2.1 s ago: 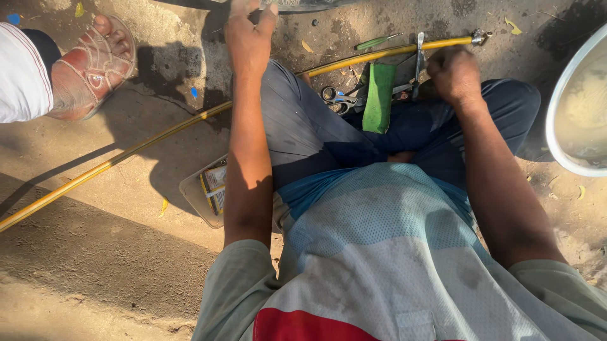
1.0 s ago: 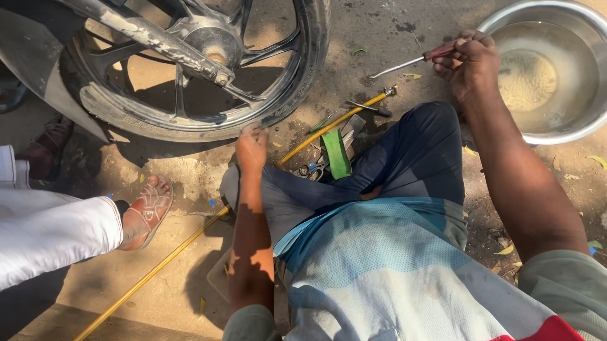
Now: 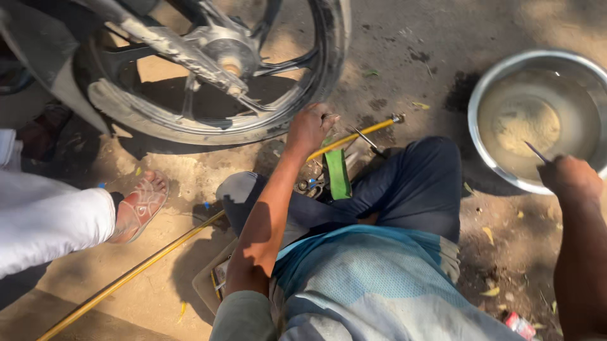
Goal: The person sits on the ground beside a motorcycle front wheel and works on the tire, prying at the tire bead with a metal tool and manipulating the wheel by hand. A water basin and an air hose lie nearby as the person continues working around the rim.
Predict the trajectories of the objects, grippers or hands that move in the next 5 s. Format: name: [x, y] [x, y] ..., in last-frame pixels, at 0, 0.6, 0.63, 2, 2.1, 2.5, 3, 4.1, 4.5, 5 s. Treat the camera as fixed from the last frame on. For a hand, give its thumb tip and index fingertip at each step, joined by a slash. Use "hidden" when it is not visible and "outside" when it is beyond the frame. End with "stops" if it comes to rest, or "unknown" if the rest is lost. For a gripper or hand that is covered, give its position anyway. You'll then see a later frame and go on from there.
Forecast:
red-handled flat screwdriver: [544, 159] [334, 76] [324, 66] outside [381, 20] [301, 29] [315, 21] [345, 57] [307, 44] [313, 33]
motorcycle front wheel with tire: [218, 52] [226, 37] [227, 38] [223, 44] [223, 43] [223, 42] [223, 44] [221, 36] [222, 40] [224, 44]
left hand: [338, 118]/[326, 115] outside outside outside outside outside outside outside outside outside
right hand: [537, 168]/[552, 171] [341, 93]/[332, 94] [333, 84]/[325, 86] outside/[450, 2] [389, 40]/[379, 56] [298, 35]/[292, 42] [307, 31]/[312, 45] [358, 65]/[360, 69] [302, 60]/[303, 58] [302, 45]/[305, 41]

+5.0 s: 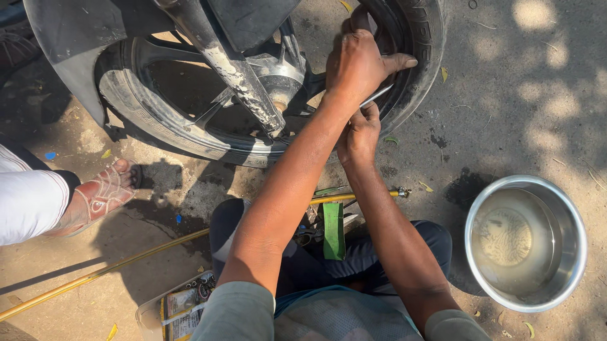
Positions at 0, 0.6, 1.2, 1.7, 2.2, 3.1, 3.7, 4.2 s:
red-handled flat screwdriver: [369, 99] [389, 119] [424, 114] [422, 112] [437, 155] [459, 152] [435, 78] [436, 66]
motorcycle front wheel with tire: [273, 71] [274, 67] [276, 72] [275, 71] [296, 105] [292, 75] [291, 73] [293, 69]
left hand: [414, 59]/[361, 12] [410, 65]/[369, 74] [416, 60]/[377, 64] [422, 61]/[373, 56] [379, 137]/[366, 105] [172, 120]/[147, 123] [135, 97]/[145, 87] [126, 101]/[152, 88]
right hand: [351, 103]/[354, 99] [373, 119]/[376, 121] [421, 121]/[413, 125] [425, 109]/[424, 106] [448, 173]/[447, 161] [449, 161]/[448, 165] [407, 80]/[420, 79] [403, 81]/[425, 75]

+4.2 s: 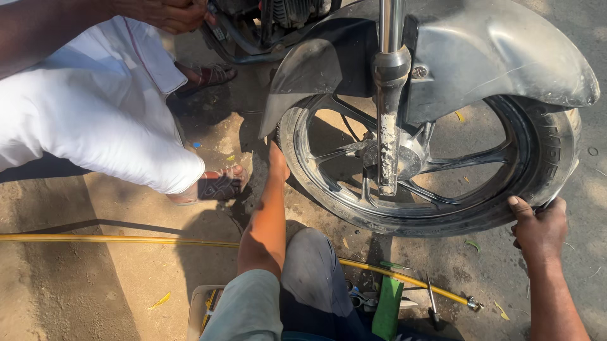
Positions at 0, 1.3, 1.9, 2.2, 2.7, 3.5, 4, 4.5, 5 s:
red-handled flat screwdriver: [554, 196] [442, 234] [415, 223] [410, 233] [401, 250] [413, 264] [423, 275] [438, 232] [421, 236]
motorcycle front wheel with tire: [408, 152] [382, 200] [384, 202] [377, 207] [372, 207] [375, 184] [380, 168] [392, 193] [396, 200]
left hand: [270, 130]/[288, 128] [330, 192]/[328, 164] [344, 227]/[335, 199] [347, 228]/[336, 200] [351, 233]/[340, 192] [357, 235]/[343, 200] [409, 245]/[387, 221] [380, 238]/[363, 216] [384, 241]/[369, 207]
right hand: [512, 197]/[537, 200] [449, 246]/[447, 236] [417, 220]/[417, 222] [399, 235]/[401, 242] [391, 264]/[406, 253] [403, 272]/[414, 281] [418, 279]/[426, 281] [447, 240]/[444, 234] [419, 217]/[421, 217]

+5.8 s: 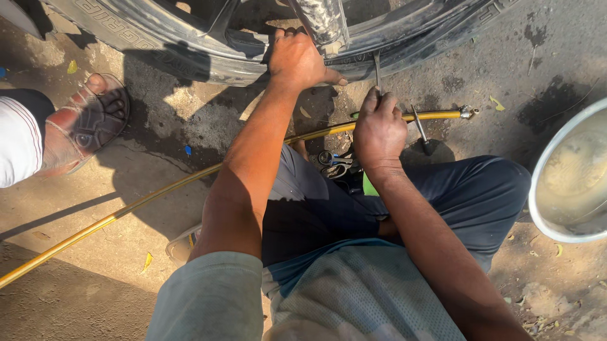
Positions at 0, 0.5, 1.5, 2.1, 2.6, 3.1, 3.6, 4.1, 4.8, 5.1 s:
red-handled flat screwdriver: [377, 81] [380, 87] [383, 88] [402, 65] [404, 60] [417, 70] [372, 77] [382, 70] [397, 60] [405, 55]
motorcycle front wheel with tire: [303, 28] [290, 8] outside outside outside outside outside [328, 15] [343, 18] [325, 45]
left hand: [342, 88]/[313, 46] [344, 88]/[335, 23] [344, 79]/[305, 38] [386, 62]/[346, 47] outside outside [316, 79]/[306, 32] [324, 83]/[299, 46] [327, 86]/[304, 32] [305, 60]/[298, 36]
right hand: [374, 109]/[382, 85] [376, 119]/[380, 93] [376, 104]/[386, 102] [384, 78]/[391, 90] [378, 72]/[387, 83] [392, 88]/[399, 92] [372, 95]/[378, 91] [473, 12]/[470, 17] [401, 25]/[404, 29] [391, 85]/[397, 83]

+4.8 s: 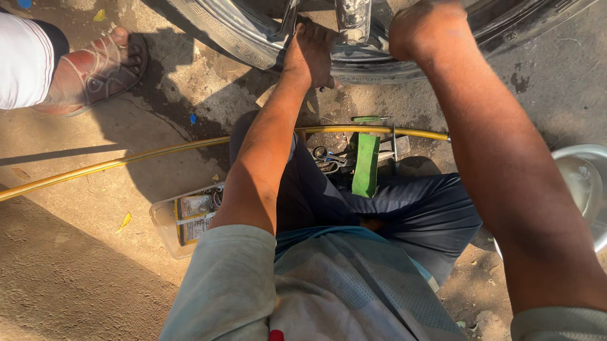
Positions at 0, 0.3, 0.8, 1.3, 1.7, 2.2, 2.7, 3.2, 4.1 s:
red-handled flat screwdriver: [402, 72] [409, 68] [403, 92] [416, 93] [430, 84] [433, 92] [485, 79] [453, 57] [417, 73]
motorcycle front wheel with tire: [360, 28] [340, 50] [332, 32] outside outside outside outside [391, 3] [379, 37]
left hand: [335, 86]/[324, 33] [318, 60]/[317, 37] [338, 86]/[314, 45] [337, 85]/[322, 49] [386, 86]/[370, 29] [375, 85]/[359, 31] [375, 84]/[357, 31] [373, 83]/[360, 30] [370, 88]/[355, 51]
right hand: [411, 39]/[412, 44] [393, 92]/[398, 92] [391, 123]/[404, 104] [413, 117]/[421, 100] [396, 99]/[407, 104] [415, 111]/[424, 110] [489, 85]/[489, 91] [460, 71]/[463, 60] [411, 95]/[414, 92]

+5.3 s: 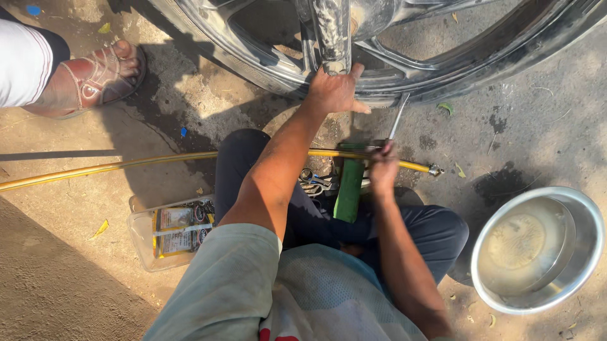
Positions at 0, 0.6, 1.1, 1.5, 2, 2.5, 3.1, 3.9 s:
red-handled flat screwdriver: [394, 129] [406, 86] [374, 88] [370, 128] [378, 123] [454, 145] [441, 140] [441, 140]
motorcycle front wheel with tire: [356, 24] [370, 43] [363, 50] [359, 59] [351, 45] [311, 73] [320, 4] outside
left hand: [364, 112]/[356, 65] [320, 93]/[309, 63] [299, 93]/[293, 58] [304, 102]/[293, 58] [313, 104]/[297, 65] [327, 107]/[305, 78] [356, 103]/[323, 64] [387, 101]/[353, 63]
right hand: [377, 145]/[383, 143] [411, 92]/[415, 85] [387, 75]/[392, 76] [375, 154]/[379, 135] [380, 134]/[381, 136] [456, 159]/[463, 152] [493, 98]/[492, 62] [513, 69]/[489, 28]

